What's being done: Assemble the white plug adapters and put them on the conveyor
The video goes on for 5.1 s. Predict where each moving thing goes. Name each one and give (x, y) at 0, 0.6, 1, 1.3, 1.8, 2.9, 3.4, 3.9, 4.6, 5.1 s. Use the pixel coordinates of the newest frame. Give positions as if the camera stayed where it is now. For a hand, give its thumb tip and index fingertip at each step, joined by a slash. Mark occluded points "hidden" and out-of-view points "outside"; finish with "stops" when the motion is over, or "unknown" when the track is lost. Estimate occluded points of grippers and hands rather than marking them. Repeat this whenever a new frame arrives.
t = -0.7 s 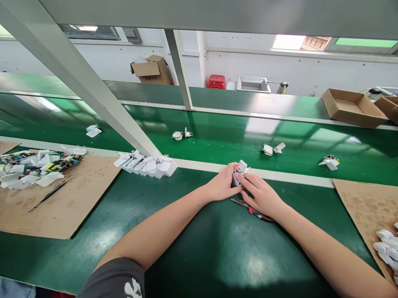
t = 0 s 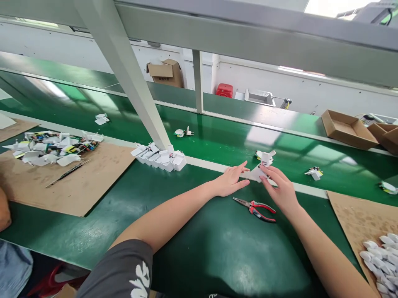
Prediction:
white plug adapter: (257, 174) (272, 182) (272, 186) (272, 185) (269, 187) (286, 183) (284, 184) (249, 188) (242, 182) (242, 183)
left hand: (250, 182)/(250, 162) (250, 184)/(250, 170) (250, 182)/(249, 172) (250, 182)/(248, 172) (250, 182)/(248, 173) (248, 183)/(248, 176) (249, 185)/(249, 177) (248, 202)/(255, 180) (241, 192)/(249, 175) (241, 192)/(247, 175)
right hand: (264, 178)/(260, 168) (277, 189)/(273, 179) (275, 197)/(272, 184) (279, 195)/(276, 184) (273, 196)/(269, 184) (296, 185)/(292, 182) (291, 188)/(290, 184) (253, 199)/(251, 192) (258, 215)/(259, 215) (266, 220)/(267, 222)

